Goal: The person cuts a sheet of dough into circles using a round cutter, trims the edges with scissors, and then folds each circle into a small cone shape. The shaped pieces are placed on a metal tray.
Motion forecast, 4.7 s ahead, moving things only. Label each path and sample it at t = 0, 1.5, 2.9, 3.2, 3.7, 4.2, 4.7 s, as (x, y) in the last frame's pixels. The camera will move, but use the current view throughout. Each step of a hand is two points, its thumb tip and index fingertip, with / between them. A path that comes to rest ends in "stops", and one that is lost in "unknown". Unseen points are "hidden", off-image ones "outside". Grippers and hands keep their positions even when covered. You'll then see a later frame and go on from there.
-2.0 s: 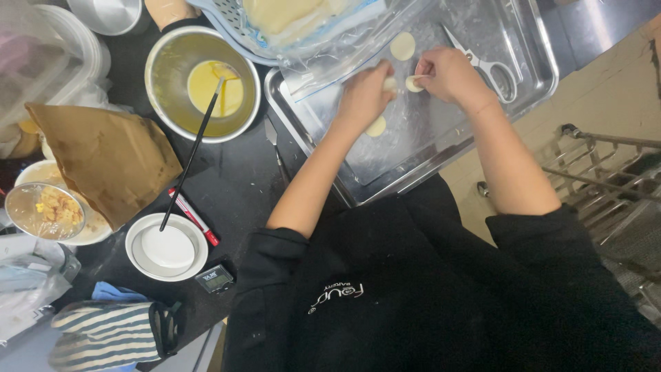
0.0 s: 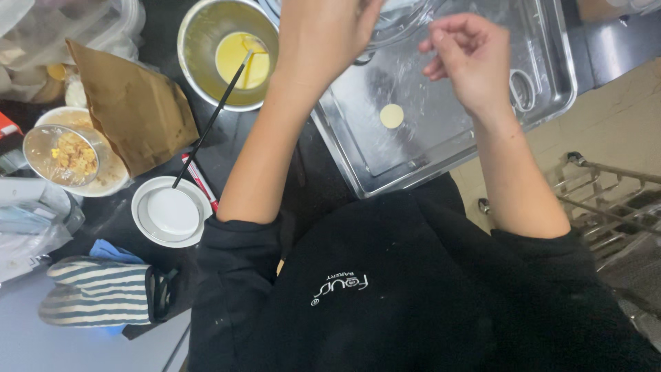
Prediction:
small dough circle: (391, 116) (420, 155) (404, 155) (404, 149) (407, 158) (405, 159) (407, 165)
thin small dough circle: hidden hidden (440, 132) (397, 142) stops
right hand: (431, 39)/(430, 31) (430, 173)/(428, 164) (442, 125)/(444, 113) (420, 160)/(425, 148) (423, 174)/(423, 166) (421, 175)/(423, 166) (423, 181)/(424, 172)

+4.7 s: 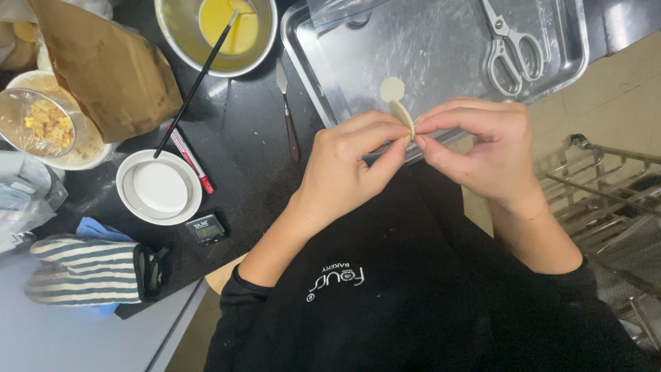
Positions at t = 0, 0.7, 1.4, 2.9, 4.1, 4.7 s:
right hand: (420, 137)/(421, 125) (422, 138)/(422, 127) (424, 141)/(422, 131) (419, 119)/(423, 116) (413, 133)/(413, 122) (417, 137)/(416, 127)

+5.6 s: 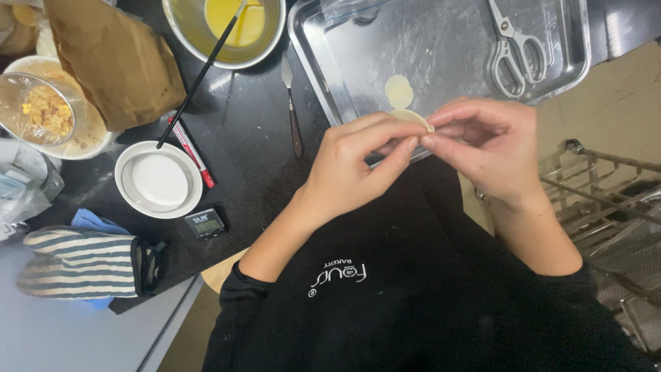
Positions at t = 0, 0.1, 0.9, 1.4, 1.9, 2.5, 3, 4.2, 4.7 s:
clear zip bag of dough sheets: (357, 8) (357, 8) outside outside outside outside stops
small dough circle: (412, 118) (417, 101) (389, 80) hidden hidden hidden hidden hidden hidden
thin small dough circle: (399, 91) (399, 91) (381, 77) hidden hidden hidden hidden hidden hidden
large dough circle: hidden hidden hidden hidden hidden (389, 23) (386, 79) (391, 103) (390, 105)
stacked dough circles: hidden hidden hidden hidden hidden (428, 39) (433, 112) (449, 129) (452, 128)
left hand: (406, 141)/(416, 125) (388, 120)/(395, 106) outside outside outside (380, 29)/outside (380, 103)/(386, 91) (400, 129)/(398, 119) (400, 132)/(396, 120)
right hand: (436, 134)/(439, 117) (436, 107)/(439, 93) (390, 81)/(389, 72) outside outside (417, 33)/(412, 23) (397, 102)/(404, 87) (412, 120)/(412, 109) (415, 121)/(413, 109)

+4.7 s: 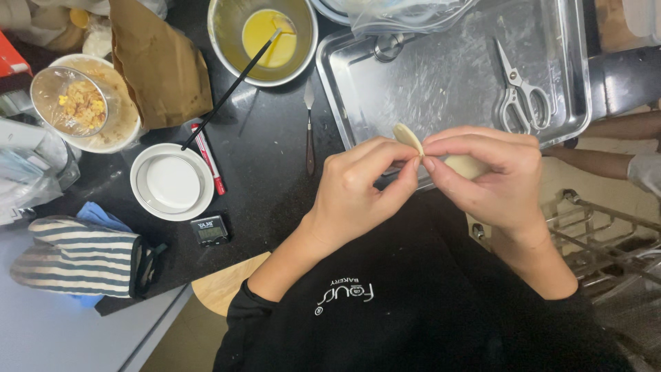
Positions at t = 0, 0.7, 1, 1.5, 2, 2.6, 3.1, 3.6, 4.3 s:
large dough circle: (409, 138) (400, 132) (405, 137) (406, 131) (383, 111) (407, 127) (403, 131) (404, 137) (410, 132)
stacked dough circles: (465, 165) (453, 159) (445, 161) (439, 163) (450, 163) (467, 161) (468, 161) (469, 162) (467, 156)
left hand: (417, 164)/(414, 153) (412, 158)/(405, 147) (400, 154)/(391, 151) (400, 135)/(402, 129) (374, 124)/(380, 114) (410, 154)/(413, 144) (411, 157)/(414, 145) (415, 162)/(412, 147) (418, 159)/(411, 146)
right hand: (430, 155)/(429, 145) (416, 148)/(417, 139) (422, 139)/(425, 136) (432, 133)/(431, 131) (439, 121)/(441, 113) (426, 148)/(428, 137) (425, 147)/(428, 137) (429, 149)/(427, 141) (428, 152)/(431, 137)

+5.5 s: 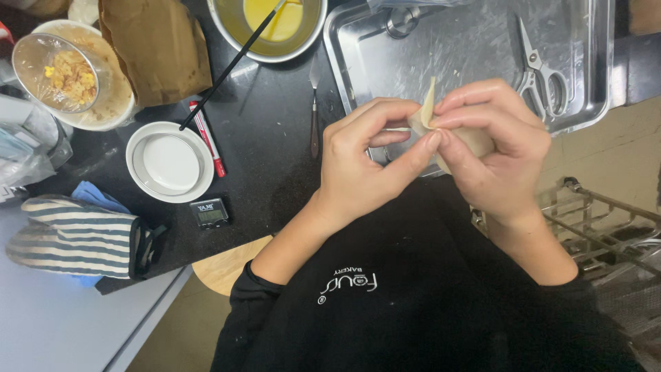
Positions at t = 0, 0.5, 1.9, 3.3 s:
large dough circle: (427, 107) (411, 111) (414, 100) (402, 89)
stacked dough circles: (470, 145) (455, 151) (465, 119) (450, 118)
thin dough circle: hidden hidden (454, 80) (421, 130)
left hand: (428, 138)/(423, 115) (415, 127)/(408, 125) (406, 101)/(416, 94) (393, 105)/(398, 77)
right hand: (436, 130)/(444, 120) (450, 123)/(455, 109) (481, 75)/(466, 80) (468, 103)/(459, 103)

